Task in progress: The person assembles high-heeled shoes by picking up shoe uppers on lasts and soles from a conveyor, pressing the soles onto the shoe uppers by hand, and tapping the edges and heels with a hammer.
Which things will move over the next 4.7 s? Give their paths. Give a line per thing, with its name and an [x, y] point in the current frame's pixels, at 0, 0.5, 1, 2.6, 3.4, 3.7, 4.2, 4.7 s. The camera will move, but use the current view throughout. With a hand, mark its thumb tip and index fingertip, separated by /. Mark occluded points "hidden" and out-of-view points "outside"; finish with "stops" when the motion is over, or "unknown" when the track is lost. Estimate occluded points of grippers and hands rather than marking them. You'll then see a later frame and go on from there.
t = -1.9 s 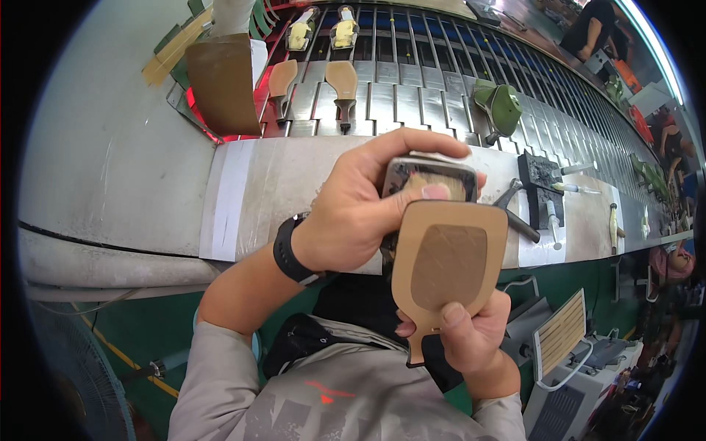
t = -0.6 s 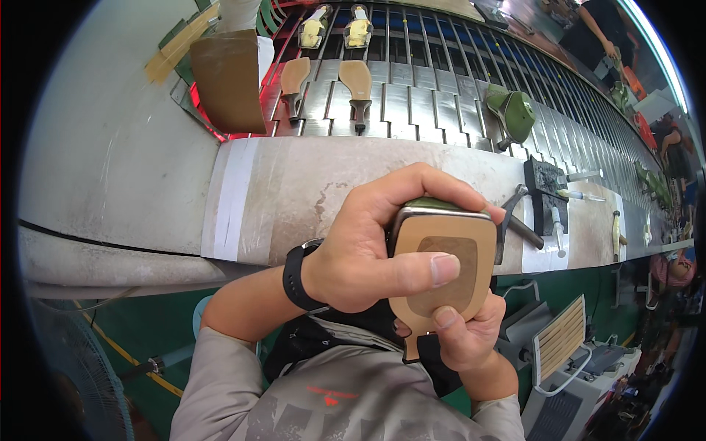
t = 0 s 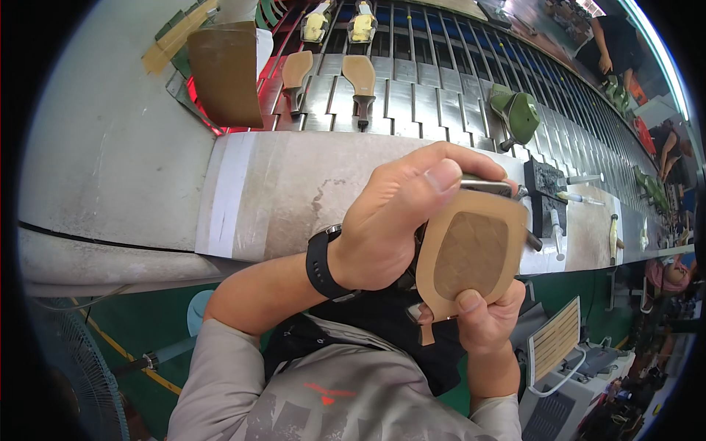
shoe upper on green last: [477, 185] [429, 230] [434, 246] [398, 216] [401, 232] [401, 207] [392, 213] [399, 225]
tan sole with metallic heel: [468, 259] [483, 242] [487, 272] [411, 279] [406, 292] [413, 291] [450, 225] [460, 212]
left hand: [439, 153]/[497, 175] [442, 145]/[495, 156] [435, 288]/[506, 203] [408, 325]/[438, 205] [403, 259]/[427, 222] [414, 252]/[441, 206] [409, 102]/[464, 132] [443, 114]/[476, 126]
right hand: [462, 288]/[438, 285] [490, 275]/[450, 265] [511, 288]/[470, 272] [408, 312]/[400, 325] [399, 318]/[389, 330] [417, 300]/[400, 312] [464, 235]/[434, 232] [481, 216]/[449, 206]

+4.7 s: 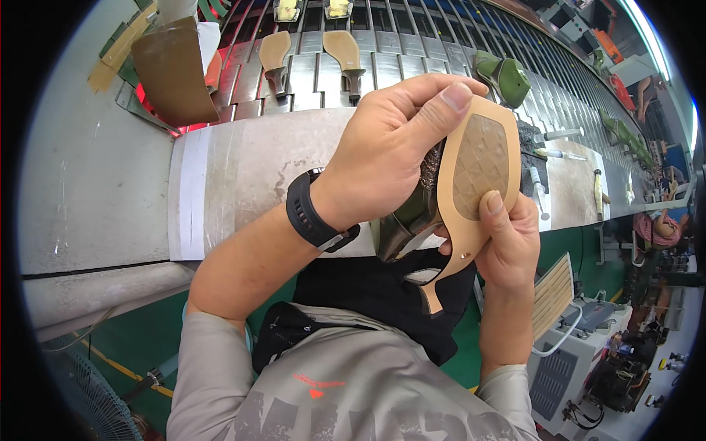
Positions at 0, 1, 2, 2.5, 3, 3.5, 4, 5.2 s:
shoe upper on green last: [415, 207] [374, 223] [322, 221] [309, 208] [301, 216] [293, 218] [297, 228] [433, 273]
tan sole with metallic heel: [474, 187] [359, 284] [285, 260] [262, 236] [247, 238] [236, 236] [268, 272] [449, 315]
left hand: [458, 87]/[484, 97] [333, 241]/[337, 216] [244, 160]/[236, 175] [200, 141]/[217, 147] [315, 264]/[237, 151] [292, 245]/[220, 160] [236, 199]/[206, 154] [457, 176]/[463, 218]
right hand: [493, 190]/[457, 180] [375, 307]/[377, 301] [310, 300]/[324, 287] [310, 266]/[328, 271] [304, 273]/[323, 281] [305, 279]/[323, 288] [304, 294]/[324, 298] [472, 265]/[486, 255]

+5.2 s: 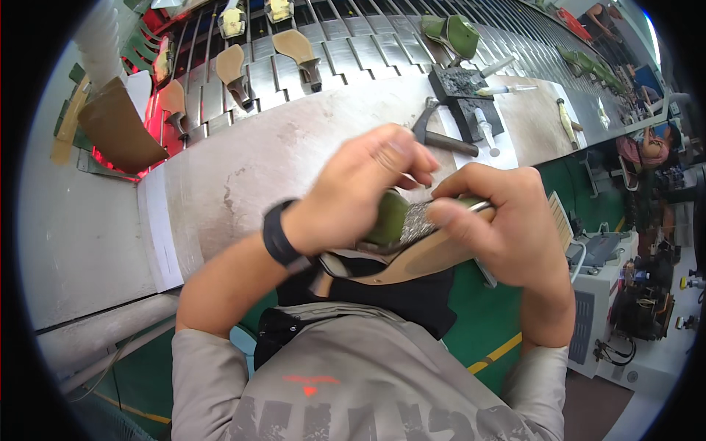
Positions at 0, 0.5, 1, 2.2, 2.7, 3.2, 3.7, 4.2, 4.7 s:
shoe upper on green last: [399, 223] [284, 202] [281, 198] [298, 193] [311, 190] [311, 192] [315, 193] [317, 193] [306, 172]
tan sole with metallic heel: [425, 258] [313, 201] [292, 200] [325, 191] [340, 187] [339, 187] [344, 189] [345, 190] [316, 202]
left hand: [396, 132]/[418, 169] [242, 101]/[286, 111] [263, 112]/[306, 128] [313, 98]/[319, 111] [326, 93]/[327, 107] [323, 88]/[326, 108] [329, 90]/[327, 109] [327, 108]/[323, 103] [302, 236]/[276, 184]
right hand: [431, 207]/[448, 197] [377, 205]/[368, 220] [308, 177]/[287, 147] [312, 136]/[315, 114] [306, 141]/[321, 142] [308, 155]/[319, 142] [316, 164]/[324, 145] [312, 158]/[318, 135] [328, 202]/[318, 151]

